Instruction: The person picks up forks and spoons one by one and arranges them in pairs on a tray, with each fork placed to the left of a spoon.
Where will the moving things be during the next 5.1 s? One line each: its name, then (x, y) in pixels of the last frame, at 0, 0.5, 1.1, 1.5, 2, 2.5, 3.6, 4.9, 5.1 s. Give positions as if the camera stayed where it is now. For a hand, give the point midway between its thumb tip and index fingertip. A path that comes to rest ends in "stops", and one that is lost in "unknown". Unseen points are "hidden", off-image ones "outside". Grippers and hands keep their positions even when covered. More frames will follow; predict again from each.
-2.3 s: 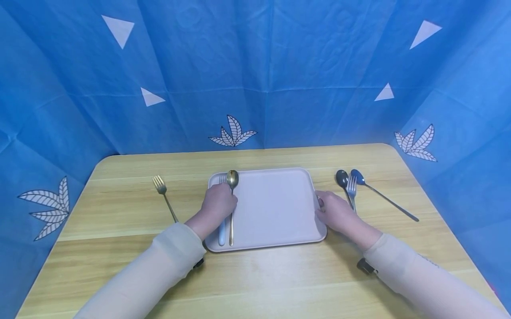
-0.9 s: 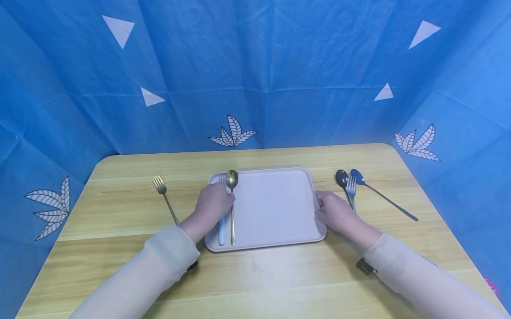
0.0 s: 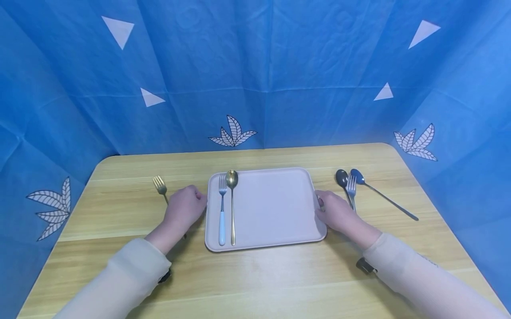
gold fork: (170, 207) (170, 207) (170, 207) (170, 208) (171, 208) (171, 208) (171, 210) (180, 214) (182, 214)
left hand: (195, 201) (180, 201) (167, 204) (162, 207) (162, 207) (162, 207) (163, 208) (172, 213) (175, 213)

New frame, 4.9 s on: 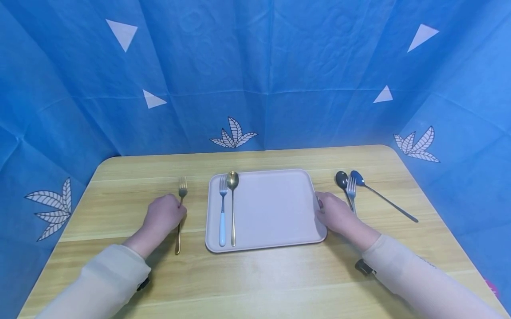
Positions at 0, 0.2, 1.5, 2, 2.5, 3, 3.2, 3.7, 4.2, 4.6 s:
gold fork: (180, 215) (183, 215) (200, 214) (209, 211) (218, 210) (226, 209) (229, 209) (237, 209) (245, 209) (250, 209)
left hand: (172, 214) (175, 214) (191, 211) (202, 209) (211, 207) (218, 206) (223, 207) (231, 207) (239, 207) (245, 207)

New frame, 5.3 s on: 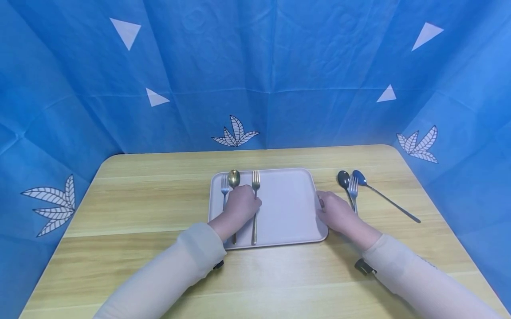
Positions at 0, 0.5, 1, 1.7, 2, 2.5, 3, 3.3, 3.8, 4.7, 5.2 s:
left hand: (251, 204) (251, 205) (252, 205) (254, 204) (255, 203) (256, 203) (256, 203) (255, 202) (241, 199) (204, 203) (206, 204)

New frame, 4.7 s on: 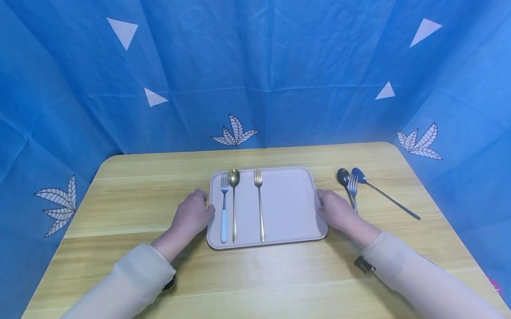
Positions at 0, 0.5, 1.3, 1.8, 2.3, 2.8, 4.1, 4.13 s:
left hand: (204, 202) (206, 203) (205, 210) stops
right hand: (314, 205) (314, 206) (315, 206) (314, 203) (315, 200) (322, 199) (358, 187) (359, 187)

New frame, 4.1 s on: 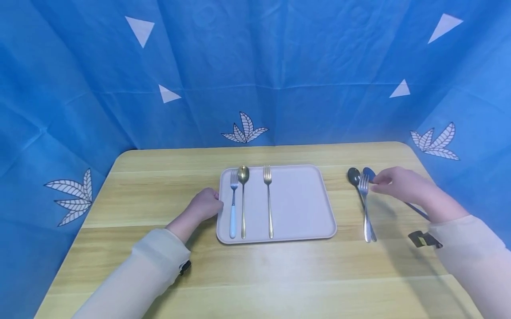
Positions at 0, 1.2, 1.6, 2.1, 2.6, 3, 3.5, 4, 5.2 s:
long blue spoon: (396, 194) (396, 194) (396, 194) (397, 195) (397, 195) (396, 198) (396, 204) (396, 204) (376, 204)
right hand: (371, 186) (386, 181) (385, 185) (383, 188) (385, 189) (386, 189) (386, 193) (387, 193) (364, 191)

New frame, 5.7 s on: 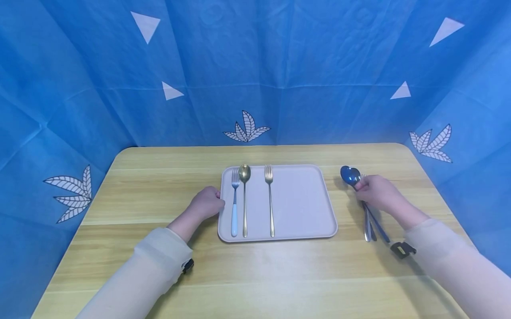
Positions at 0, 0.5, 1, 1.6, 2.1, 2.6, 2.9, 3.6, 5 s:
long blue spoon: (366, 205) (360, 206) (354, 205) (346, 206) (339, 208) (330, 208) (324, 208) (310, 204) (294, 200)
right hand: (355, 193) (349, 195) (343, 195) (335, 196) (327, 199) (319, 198) (314, 198) (300, 194) (286, 191)

